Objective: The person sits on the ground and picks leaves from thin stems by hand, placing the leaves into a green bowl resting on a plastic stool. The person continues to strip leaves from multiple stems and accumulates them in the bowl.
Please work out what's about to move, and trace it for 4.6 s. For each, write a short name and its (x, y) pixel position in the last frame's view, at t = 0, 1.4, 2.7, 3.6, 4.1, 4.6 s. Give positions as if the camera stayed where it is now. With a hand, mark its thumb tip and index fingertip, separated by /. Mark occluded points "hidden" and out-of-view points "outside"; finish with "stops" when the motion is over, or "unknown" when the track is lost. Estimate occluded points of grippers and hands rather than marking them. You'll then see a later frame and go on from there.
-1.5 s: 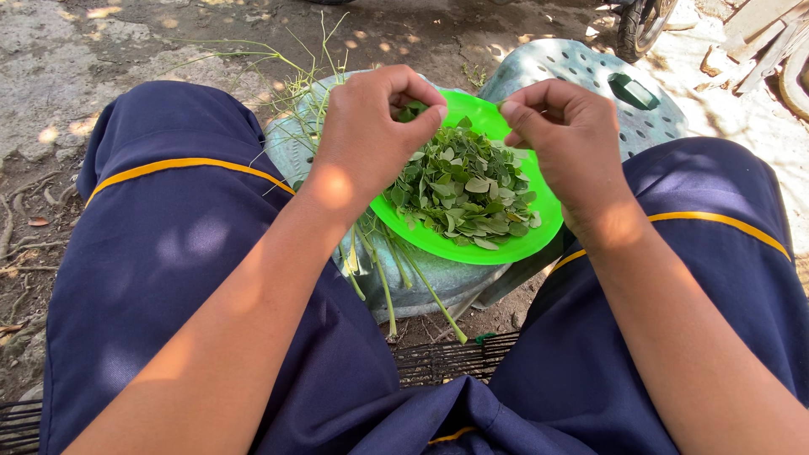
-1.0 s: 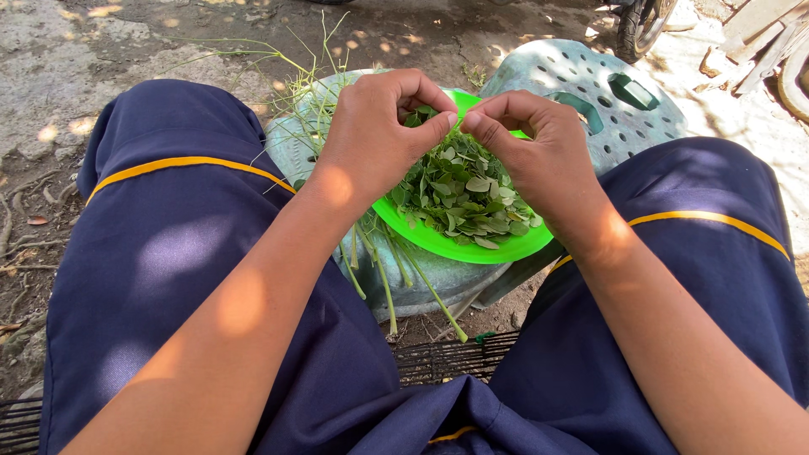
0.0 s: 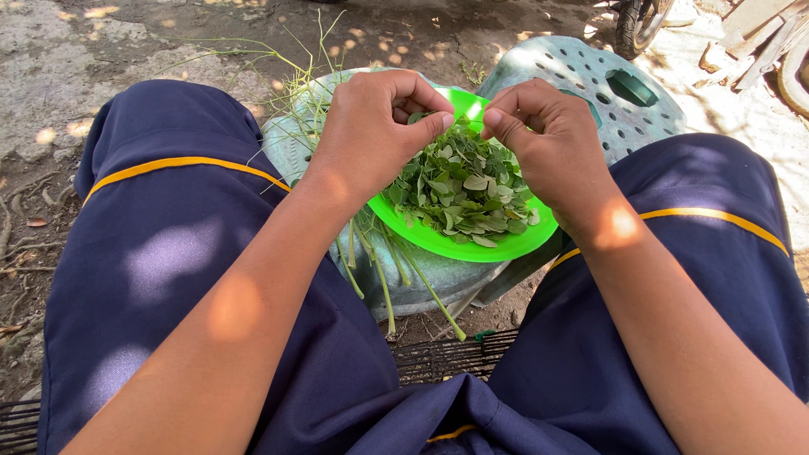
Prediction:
left hand: (448, 120)/(440, 111) (365, 104)/(350, 78) (455, 127)/(455, 123) (457, 148)/(448, 136) (442, 141)/(431, 134) (326, 101)/(334, 109)
right hand: (487, 121)/(489, 131) (460, 150)/(460, 146) (471, 137)/(467, 140) (477, 144)/(474, 143) (481, 141)/(477, 138) (435, 201)/(445, 168)

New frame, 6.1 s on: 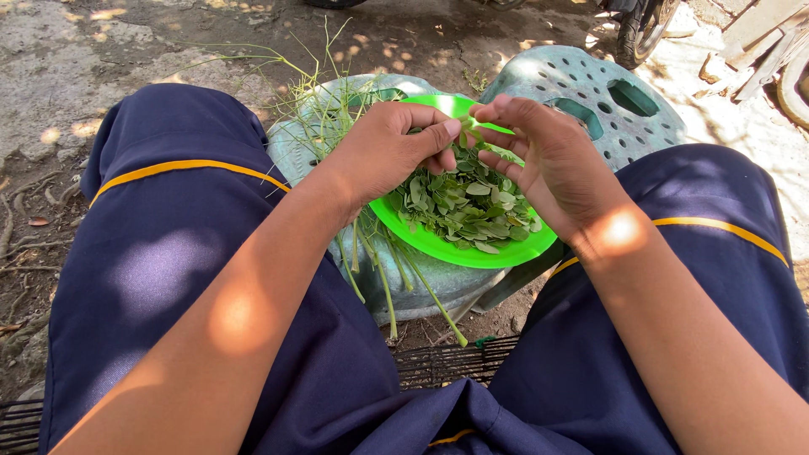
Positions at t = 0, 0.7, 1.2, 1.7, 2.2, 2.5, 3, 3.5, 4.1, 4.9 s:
left hand: (457, 125)/(457, 154) (452, 143)/(447, 98) (481, 137)/(473, 130) (447, 118)/(439, 117) (468, 135)/(457, 129) (459, 131)/(451, 127) (458, 123)/(453, 105) (464, 141)/(458, 117) (343, 107)/(335, 103) (355, 98)/(348, 95)
right hand: (509, 102)/(491, 112) (493, 120)/(484, 132) (487, 126)/(477, 137) (515, 104)/(506, 115) (478, 130)/(469, 131) (488, 127)/(480, 127) (503, 116)/(492, 126) (490, 119)/(475, 125) (469, 162)/(469, 154) (471, 175)/(473, 170)

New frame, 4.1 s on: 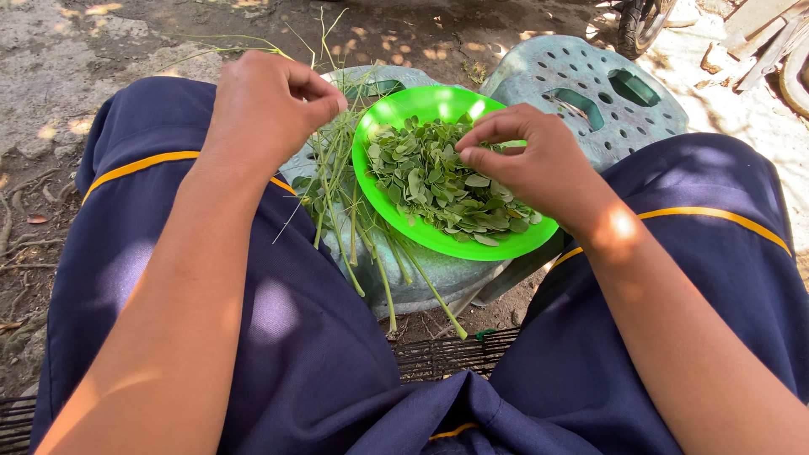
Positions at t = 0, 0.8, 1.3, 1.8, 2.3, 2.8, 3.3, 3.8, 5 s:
small leafy sprig: hidden hidden (447, 145) (440, 115) (451, 130) (466, 129) (462, 128) (462, 124) (461, 133)
left hand: (338, 102)/(329, 99) (350, 93)/(342, 90) (435, 145)/(430, 136) (428, 85)/(427, 82) (435, 74)/(436, 91) (465, 134)/(458, 131) (447, 117)/(445, 116) (437, 115)/(435, 116) (451, 134)/(441, 127)
right hand: (465, 157)/(465, 149) (468, 170)/(469, 165) (464, 154)/(464, 142) (461, 124)/(441, 142) (469, 128)/(463, 122) (472, 129)/(474, 118) (482, 126)/(484, 115) (487, 124)/(492, 113) (477, 129)/(483, 118)

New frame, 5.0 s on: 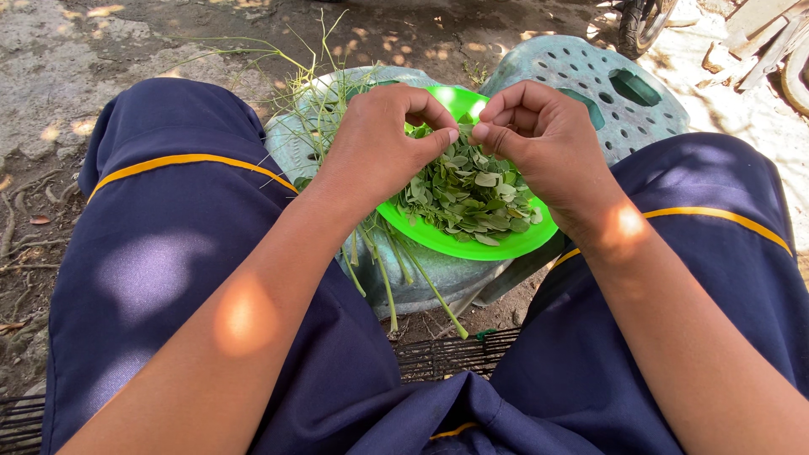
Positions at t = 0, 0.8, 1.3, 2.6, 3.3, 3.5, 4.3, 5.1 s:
small leafy sprig: hidden hidden hidden (461, 129) (478, 125) (467, 129) (472, 126) (438, 125)
left hand: (453, 135)/(444, 128) (434, 124)/(423, 119) (356, 69)/(353, 69) (465, 149)/(456, 121) (481, 125)/(469, 117) (468, 125)/(463, 121) (455, 120)/(449, 121) (435, 118)/(430, 118)
right hand: (480, 129)/(486, 119) (489, 125)/(496, 116) (482, 147)/(487, 132) (470, 122)/(470, 129) (475, 116)/(472, 133) (480, 108)/(471, 133) (489, 102)/(486, 124) (517, 100)/(514, 122)

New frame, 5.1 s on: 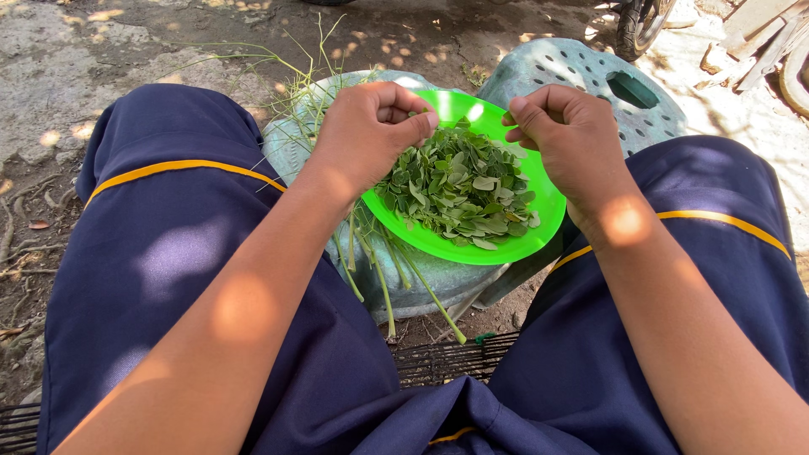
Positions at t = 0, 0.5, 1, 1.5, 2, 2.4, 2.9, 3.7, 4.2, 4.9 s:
small leafy sprig: (436, 125) (446, 129) (451, 128) (452, 134) (396, 106) (339, 97) hidden hidden hidden hidden
left hand: (433, 118)/(428, 118) (443, 121)/(437, 120) (431, 131)/(426, 120) (445, 135)/(436, 130) (392, 108)/(388, 98) (328, 96)/(321, 94) (309, 112)/(308, 114) (443, 137)/(437, 119) (444, 143)/(440, 130) (444, 97)/(430, 120)
right hand: (515, 100)/(513, 122) (462, 140)/(464, 131) (489, 120)/(493, 120) (466, 132)/(472, 130) (482, 125)/(481, 121) (468, 136)/(471, 134) (468, 143)/(470, 143) (489, 162)/(488, 127) (484, 150)/(484, 126) (462, 126)/(453, 132)

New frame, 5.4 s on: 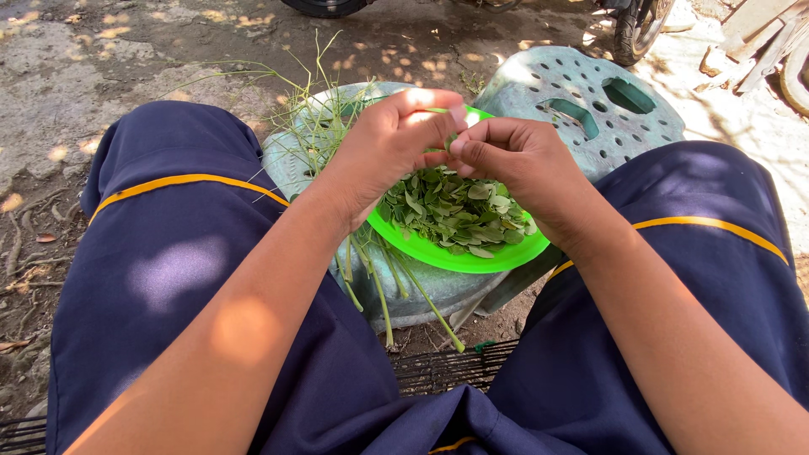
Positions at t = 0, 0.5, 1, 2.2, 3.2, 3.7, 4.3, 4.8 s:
small leafy sprig: (449, 136) (455, 147) (453, 143) (444, 135) (455, 158) (455, 155) (355, 112) (336, 119)
left hand: (453, 111)/(460, 106) (447, 141)/(457, 134) (443, 138)/(452, 132) (434, 125)/(438, 136) (450, 153)/(443, 147) (439, 155)/(432, 153) (352, 125)/(343, 114) (347, 126)/(342, 119)
right hand: (458, 144)/(458, 163) (461, 141)/(457, 156) (465, 141)/(464, 160) (477, 142)/(479, 156) (472, 148)/(472, 160) (475, 155)/(473, 164) (466, 162)/(469, 156) (475, 163)/(478, 148)

